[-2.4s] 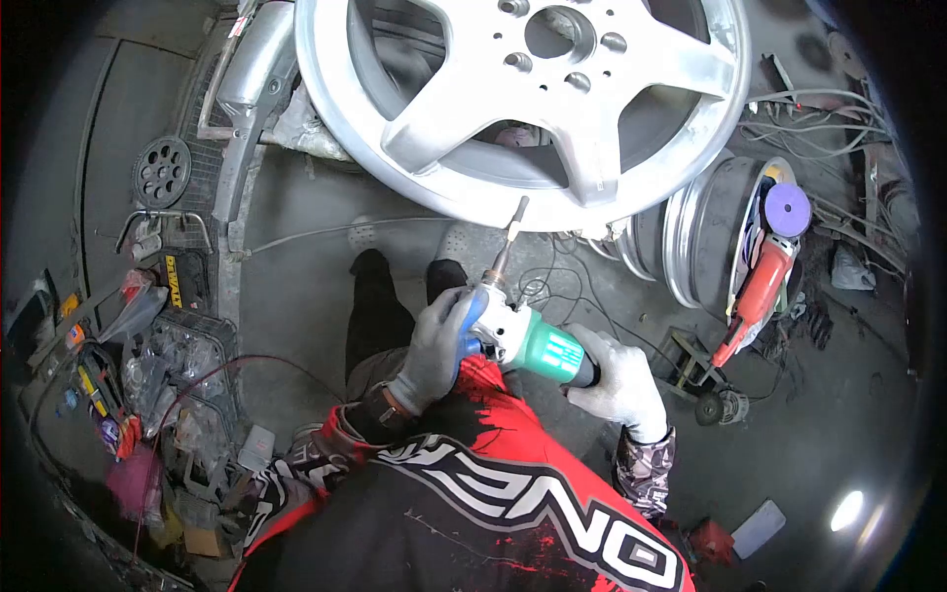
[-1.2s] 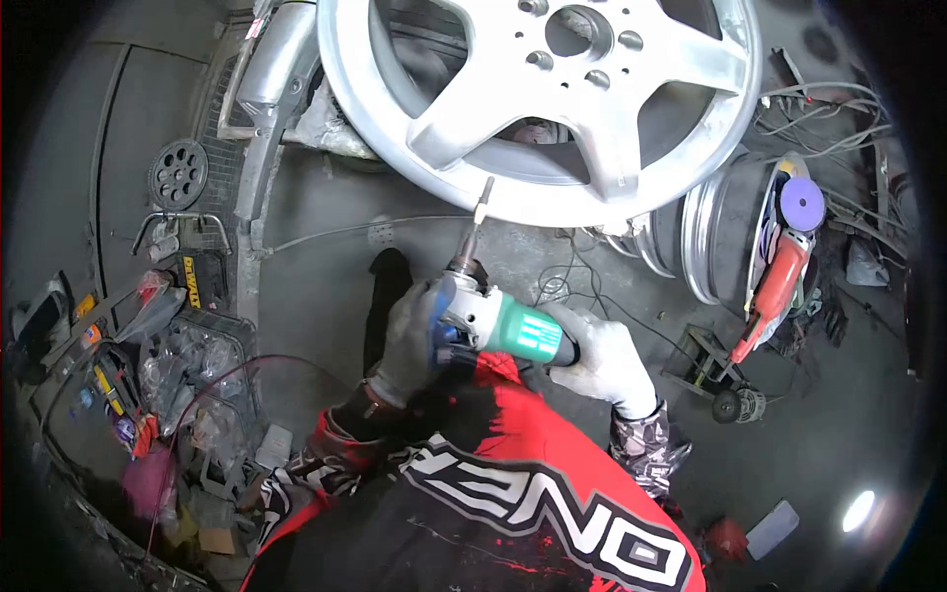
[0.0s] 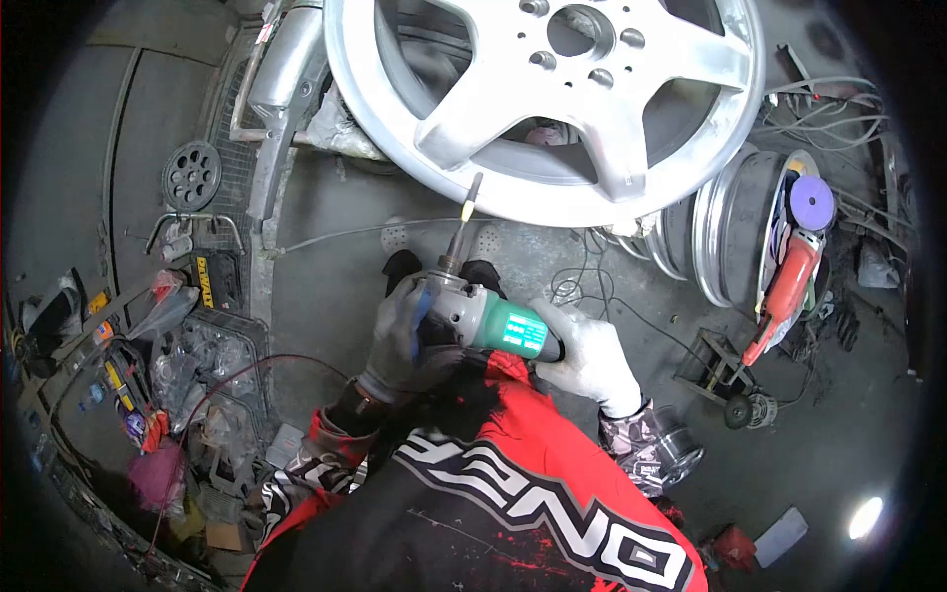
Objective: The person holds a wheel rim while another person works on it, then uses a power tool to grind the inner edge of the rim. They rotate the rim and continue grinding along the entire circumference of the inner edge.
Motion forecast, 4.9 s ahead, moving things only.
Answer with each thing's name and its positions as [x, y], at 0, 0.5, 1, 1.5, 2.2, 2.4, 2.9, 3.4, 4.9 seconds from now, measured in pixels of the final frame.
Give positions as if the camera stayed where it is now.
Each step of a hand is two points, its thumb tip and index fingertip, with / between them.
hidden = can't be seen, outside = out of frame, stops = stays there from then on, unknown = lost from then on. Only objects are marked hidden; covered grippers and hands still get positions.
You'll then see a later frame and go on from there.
silver five-spoke wheel rim: [568, 52] [568, 52] [568, 52] [568, 52] [568, 52] [568, 52] [568, 52] [573, 37] [547, 27]
green angle grinder with sanding bit: [494, 321] [543, 340] [476, 324] [521, 341] [578, 390] [563, 459] [548, 489] [639, 370] [530, 365]
left hand: [471, 354]/[436, 276] [501, 322]/[501, 294] [448, 345]/[423, 277] [479, 330]/[475, 297] [514, 421]/[536, 340] [479, 472]/[531, 401] [457, 494]/[489, 440] unknown
right hand: [540, 355]/[536, 300] [586, 379]/[585, 325] [525, 362]/[521, 303] [561, 379]/[564, 331] [505, 392]/[576, 364] [542, 480]/[603, 428] [570, 507]/[590, 461] [682, 399]/[685, 345] [547, 391]/[562, 343]

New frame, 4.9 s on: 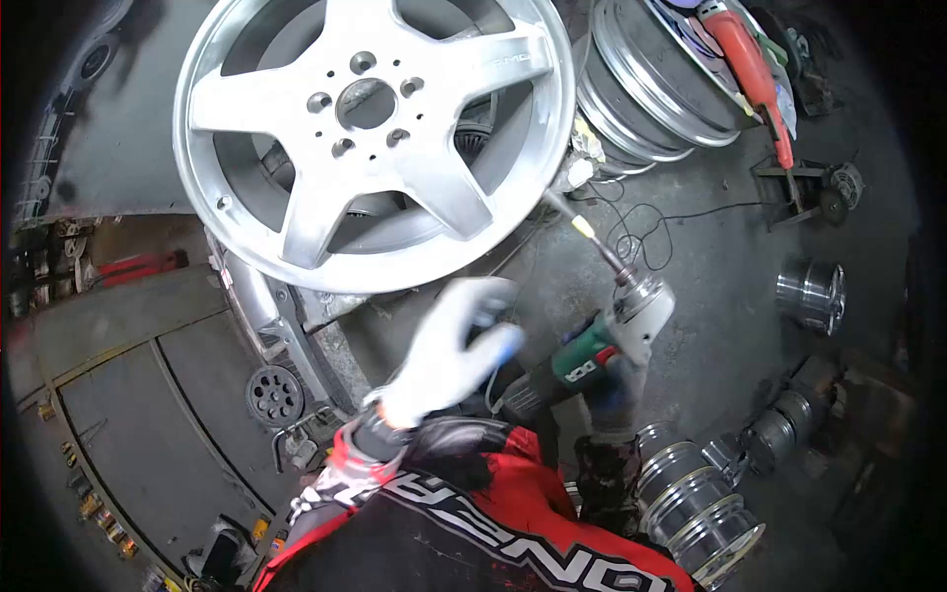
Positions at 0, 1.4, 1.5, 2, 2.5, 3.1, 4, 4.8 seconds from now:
green angle grinder with sanding bit: [595, 348] [534, 328] [533, 325] [534, 337] [539, 317] [539, 322] [560, 295] [562, 288]
left hand: [503, 329]/[508, 288] [525, 307]/[523, 307] [525, 301]/[521, 302] [527, 318]/[524, 306] [536, 305]/[530, 293] [537, 300]/[528, 297] [547, 273]/[542, 287] [540, 284]/[549, 264]
right hand: [621, 358]/[611, 307] [488, 346]/[557, 317] [488, 342]/[557, 315] [495, 346]/[550, 324] [535, 330]/[545, 297] [509, 331]/[555, 307] [527, 308]/[567, 280] [521, 301]/[572, 270]

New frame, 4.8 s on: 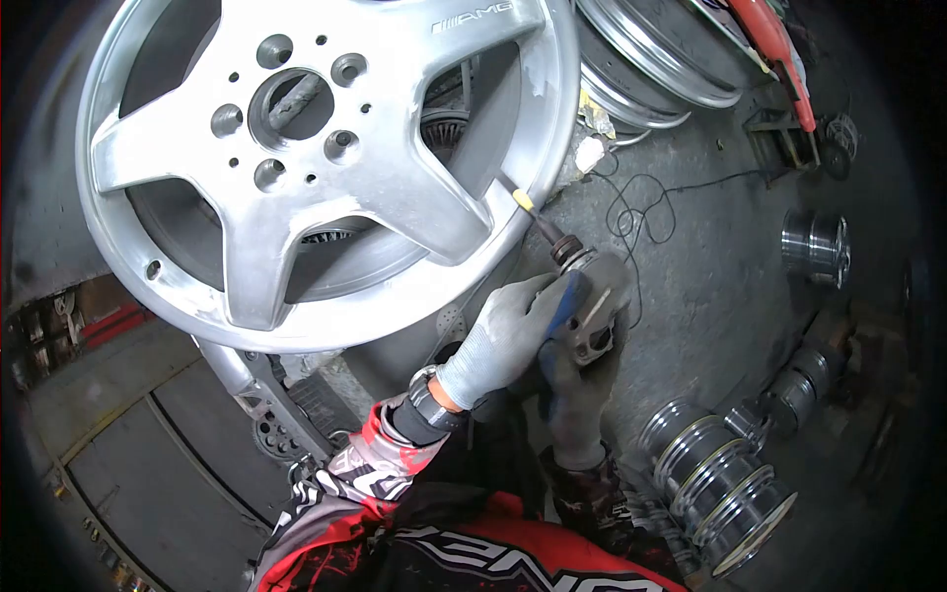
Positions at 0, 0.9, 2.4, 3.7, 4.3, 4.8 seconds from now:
green angle grinder with sanding bit: [589, 314] [559, 341] [540, 350] [546, 352] [557, 349] [560, 350]
left hand: [561, 313]/[568, 282] [535, 357]/[558, 312] [524, 356]/[548, 324] [531, 334]/[518, 333] [560, 342]/[511, 348] [556, 348]/[509, 347]
right hand: [541, 343]/[596, 284] [523, 366]/[567, 316] [499, 380]/[548, 332] [490, 374]/[521, 345] [541, 372]/[530, 336] [518, 377]/[511, 343]

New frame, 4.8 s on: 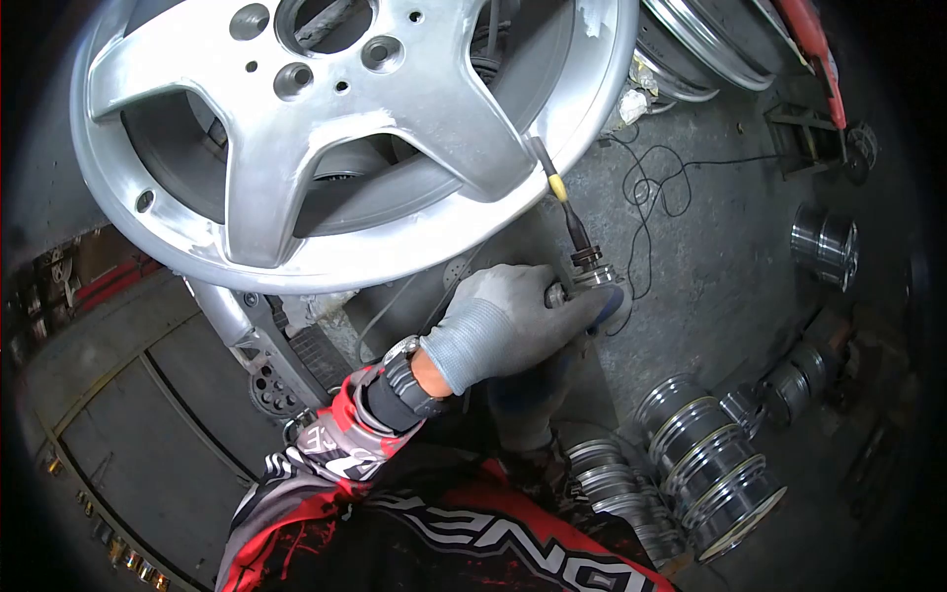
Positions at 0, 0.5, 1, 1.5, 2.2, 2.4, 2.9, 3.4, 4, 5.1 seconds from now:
green angle grinder with sanding bit: [595, 303] [592, 307] [596, 312] [612, 300] [617, 296] [622, 291] [616, 316] [644, 273] [653, 268] [700, 221]
left hand: [597, 300]/[540, 297] [601, 305]/[530, 316] [601, 311]/[531, 320] [607, 298]/[557, 300] [607, 291]/[564, 293] [622, 302]/[584, 286] [607, 311]/[562, 315] [612, 271]/[624, 235] [628, 277]/[642, 213] [672, 241]/[680, 169]
right hand: [548, 331]/[539, 294] [559, 332]/[539, 293] [564, 326]/[544, 285] [579, 329]/[555, 287] [597, 329]/[568, 284] [554, 334]/[567, 295] [583, 343]/[565, 303] [624, 288]/[609, 258] [647, 284]/[639, 240] [689, 244]/[699, 187]

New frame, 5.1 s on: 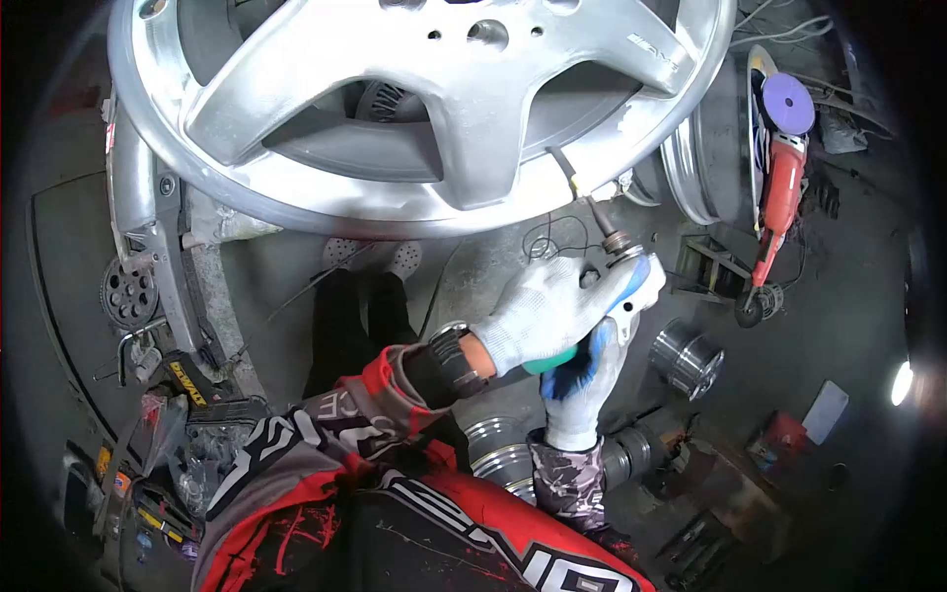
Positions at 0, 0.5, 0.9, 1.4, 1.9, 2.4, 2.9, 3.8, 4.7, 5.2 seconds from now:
silver five-spoke wheel rim: [462, 30] [462, 30] [462, 30] [462, 30] [462, 30] [462, 30] [462, 30] [462, 30] [462, 30] outside
green angle grinder with sanding bit: [618, 306] [693, 255] [627, 302] [670, 280] [662, 282] [639, 299] [687, 274] [691, 268] [629, 375] [744, 312]
left hand: [587, 310]/[622, 262] [662, 251]/[697, 201] [597, 305]/[628, 249] [642, 283]/[671, 232] [637, 289]/[663, 241] [621, 298]/[633, 256] [661, 275]/[689, 230] [683, 268]/[705, 232] [622, 371]/[614, 333] [156, 228]/[159, 205]
right hand: [607, 321]/[627, 281] [686, 260]/[698, 227] [606, 317]/[633, 271] [663, 293]/[670, 253] [652, 297]/[660, 255] [630, 313]/[638, 266] [688, 286]/[680, 248] [689, 283]/[681, 247] [661, 384]/[633, 320] [791, 321]/[773, 251]

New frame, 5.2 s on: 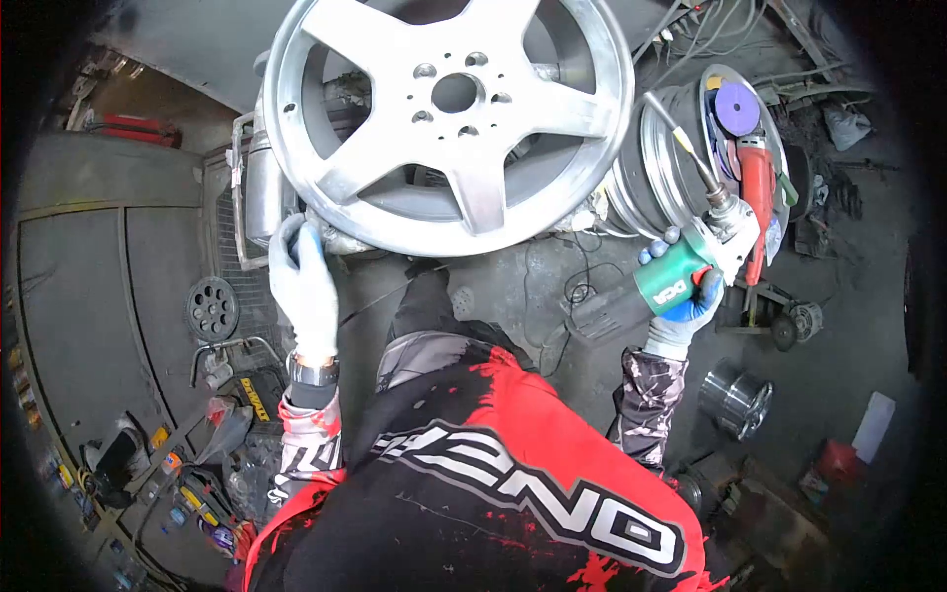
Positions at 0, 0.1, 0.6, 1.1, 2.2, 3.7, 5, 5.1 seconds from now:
green angle grinder with sanding bit: [675, 275] [665, 262] [703, 256] [670, 92] [632, 245] [416, 373] [427, 351] [430, 350]
left hand: [301, 226]/[297, 218] [311, 213]/[298, 202] [274, 177]/[285, 181] [294, 190]/[311, 196] [311, 8]/[285, 46] [418, 378]/[445, 341] [455, 328]/[440, 327] [450, 333]/[441, 329]
right hand: [722, 275]/[688, 223] [711, 259]/[677, 210] [753, 267]/[724, 211] [716, 78]/[672, 49] [671, 251]/[636, 212] [395, 394]/[433, 333] [419, 357]/[437, 337] [423, 360]/[433, 339]

